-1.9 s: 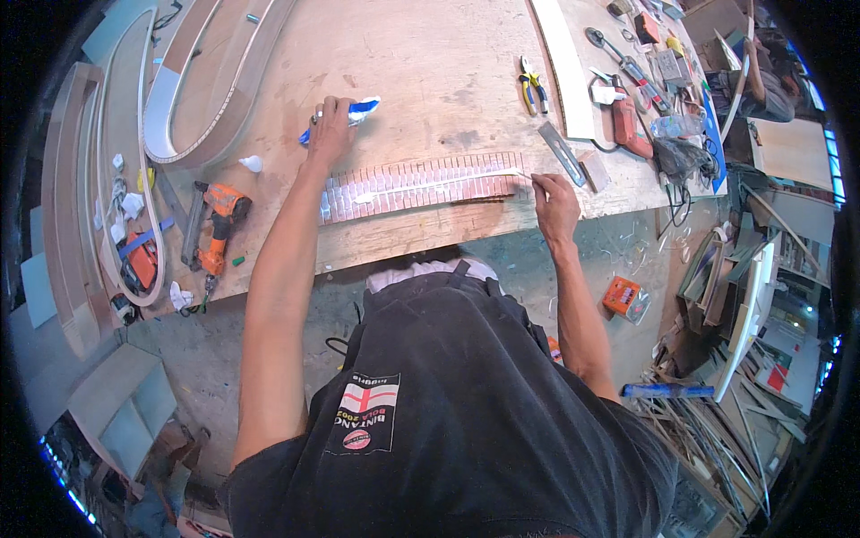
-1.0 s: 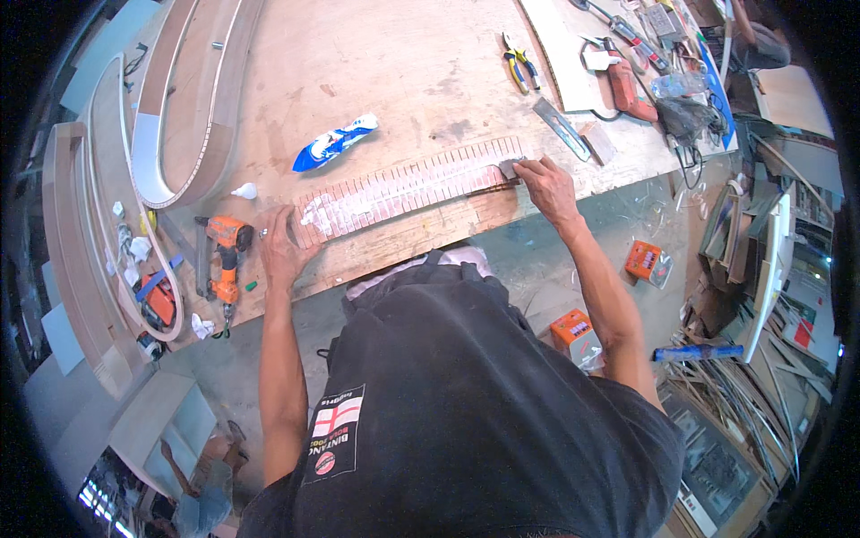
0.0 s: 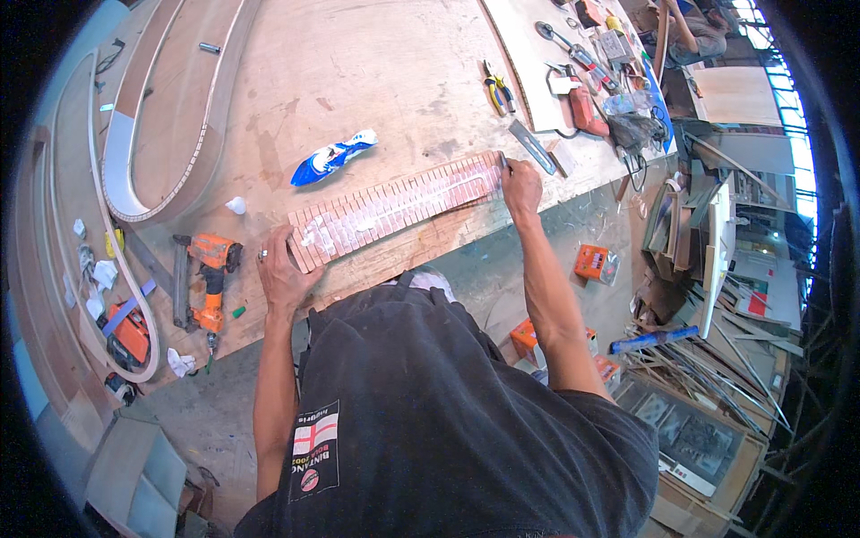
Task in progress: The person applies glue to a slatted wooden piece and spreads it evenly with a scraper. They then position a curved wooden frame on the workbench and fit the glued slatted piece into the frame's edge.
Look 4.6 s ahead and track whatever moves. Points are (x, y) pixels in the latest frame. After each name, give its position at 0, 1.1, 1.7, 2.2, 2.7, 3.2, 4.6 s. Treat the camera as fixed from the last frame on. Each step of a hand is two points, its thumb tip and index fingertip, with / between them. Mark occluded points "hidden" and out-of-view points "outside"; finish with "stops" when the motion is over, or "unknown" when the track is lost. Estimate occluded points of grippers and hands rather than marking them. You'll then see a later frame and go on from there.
small blue scraper: (504, 161) (482, 181) (471, 195) (465, 189) (441, 190) (412, 199) (315, 226)
left hand: (318, 265)/(290, 227) (316, 267)/(290, 231) (317, 263)/(291, 227) (320, 262)/(294, 226) (326, 262)/(298, 225) (306, 257)/(298, 235) (315, 261)/(307, 251)
right hand: (508, 169)/(509, 163) (473, 193)/(475, 183) (475, 206)/(470, 196) (469, 201)/(468, 190) (438, 211)/(430, 195) (414, 215)/(415, 206) (333, 233)/(327, 217)

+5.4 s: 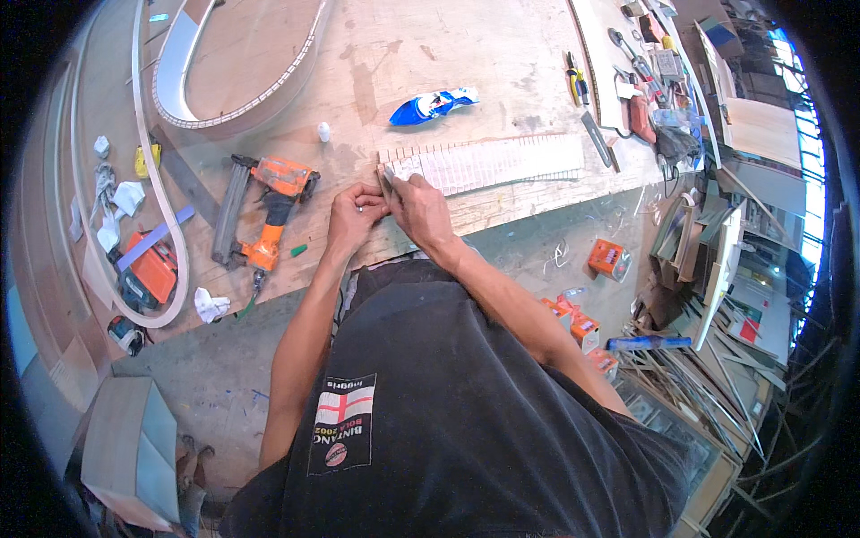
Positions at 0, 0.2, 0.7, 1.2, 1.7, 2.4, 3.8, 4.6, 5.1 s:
small blue scraper: (388, 179) (411, 175) (476, 178) (474, 182) (516, 164) (575, 143) (541, 152) (468, 182) (450, 158)
right hand: (398, 195)/(396, 178) (422, 189)/(417, 172) (484, 193)/(481, 173) (475, 197)/(472, 180) (515, 181)/(515, 166) (578, 152)/(580, 147) (542, 161)/(541, 159) (481, 198)/(475, 182) (455, 175)/(453, 163)

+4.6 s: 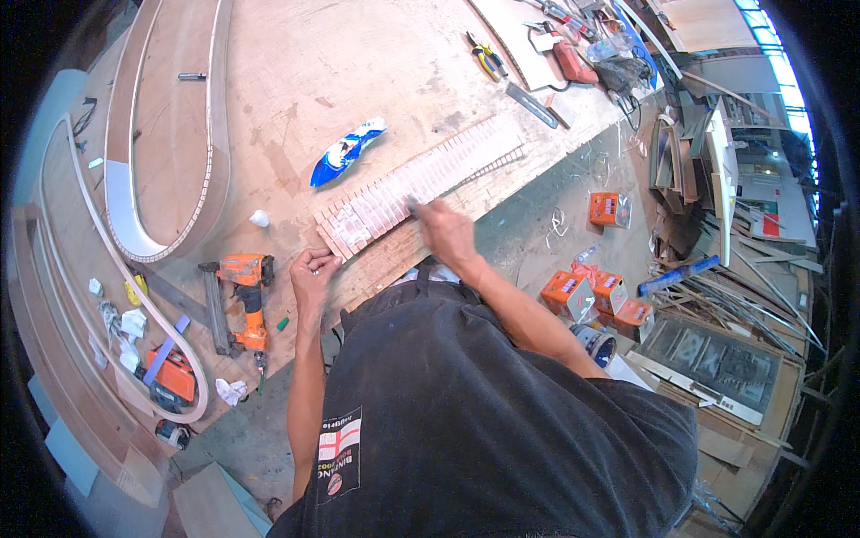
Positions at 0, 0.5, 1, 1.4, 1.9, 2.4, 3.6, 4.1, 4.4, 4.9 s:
small blue scraper: (413, 206) (386, 190) (365, 220) (363, 242) (371, 257) (382, 222) (517, 125) (492, 113) (502, 129) (539, 116)
glue-coated slatted wooden strip: (421, 183) (417, 181) (414, 186) (416, 184) (417, 184) (421, 179) (447, 153) (425, 181) (428, 193) (426, 193)
left hand: (339, 259)/(331, 252) (341, 256)/(334, 249) (345, 254)/(338, 248) (346, 252)/(337, 246) (345, 251)/(336, 246) (340, 254)/(332, 250) (339, 228)/(339, 216) (334, 290)/(337, 278) (342, 285)/(345, 275) (326, 281)/(333, 282)
right hand: (429, 216)/(419, 203) (396, 205)/(391, 194) (384, 233)/(373, 224) (388, 242)/(372, 236) (395, 245)/(381, 238) (405, 234)/(391, 227) (523, 126)/(516, 130) (501, 110)/(500, 117) (509, 126)/(505, 132) (543, 112)/(537, 112)

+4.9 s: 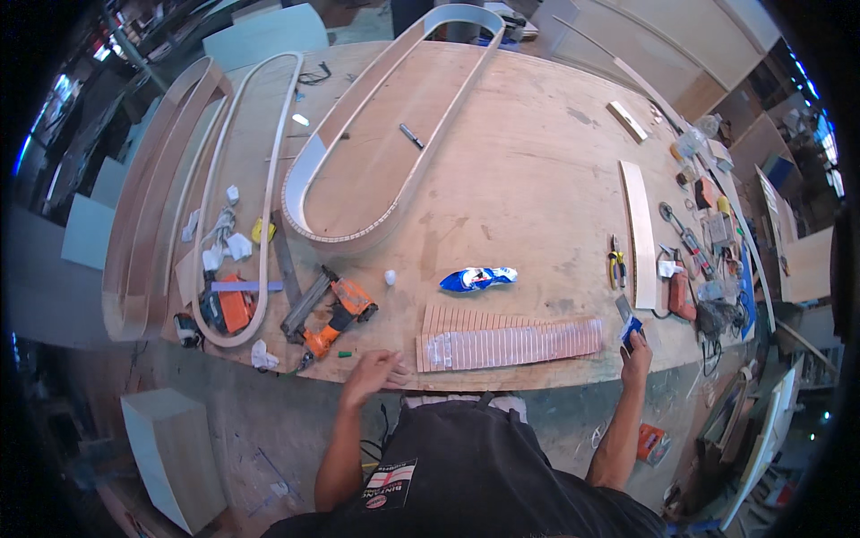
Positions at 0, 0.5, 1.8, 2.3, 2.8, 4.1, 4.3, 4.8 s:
small blue scraper: (630, 332) (629, 295) (486, 86) (539, 116) (574, 132) (590, 146) stops
oval wooden frame with white inner ends: (387, 116) (395, 115) (398, 121) (451, 113) (496, 105) (496, 80) (500, 76) (517, 78)
left hand: (399, 353)/(402, 357) (318, 236)/(293, 248) (327, 257)/(317, 249) (321, 218)/(314, 206) (330, 154)/(329, 146) (365, 81)/(357, 75) (410, 61)/(398, 47) (473, 95)/(468, 81)
right hand: (635, 330)/(631, 328) (632, 298)/(629, 294) (487, 86)/(478, 89) (541, 116)/(530, 115) (578, 133)/(566, 130) (593, 144)/(589, 141) stops

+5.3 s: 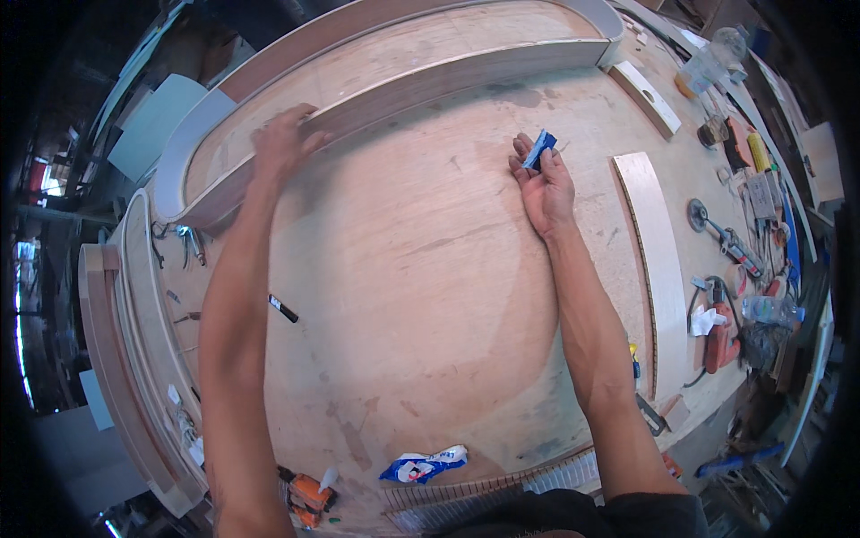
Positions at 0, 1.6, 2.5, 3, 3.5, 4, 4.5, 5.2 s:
small blue scraper: (540, 149) (533, 150) (542, 153) (558, 188) (721, 349) (686, 329) (672, 304) (664, 311)
oval wooden frame with white inner ends: (383, 70) (396, 76) (403, 76) (372, 61) stops
left hand: (320, 137)/(310, 115) (344, 129)/(335, 111) (332, 129)/(325, 108) unknown
right hand: (549, 149)/(537, 139) (552, 148)/(540, 136) (540, 150)/(528, 139) (542, 173)/(533, 171) (701, 312)/(699, 301) (675, 296)/(677, 285) (659, 274)/(662, 264) (679, 273)/(686, 266)

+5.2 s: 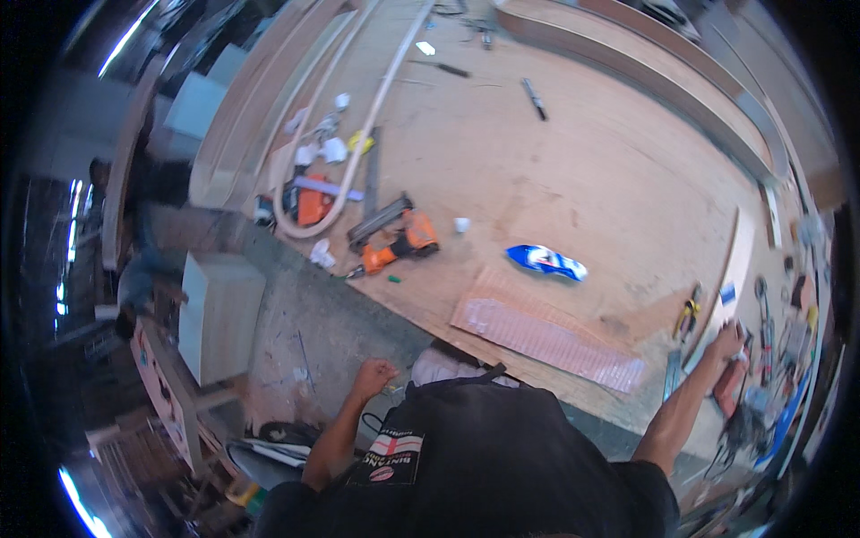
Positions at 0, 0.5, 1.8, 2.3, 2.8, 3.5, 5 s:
left hand: (398, 374)/(392, 374) (352, 332)/(346, 339) (313, 308)/(315, 308) (285, 287)/(287, 289) (298, 294)/(297, 291) (291, 287)/(291, 288) (290, 286)/(289, 287)
right hand: (732, 319)/(737, 321) (565, 287)/(555, 295) (417, 218)/(419, 221) (309, 196)/(314, 196) (305, 189)/(309, 190) stops

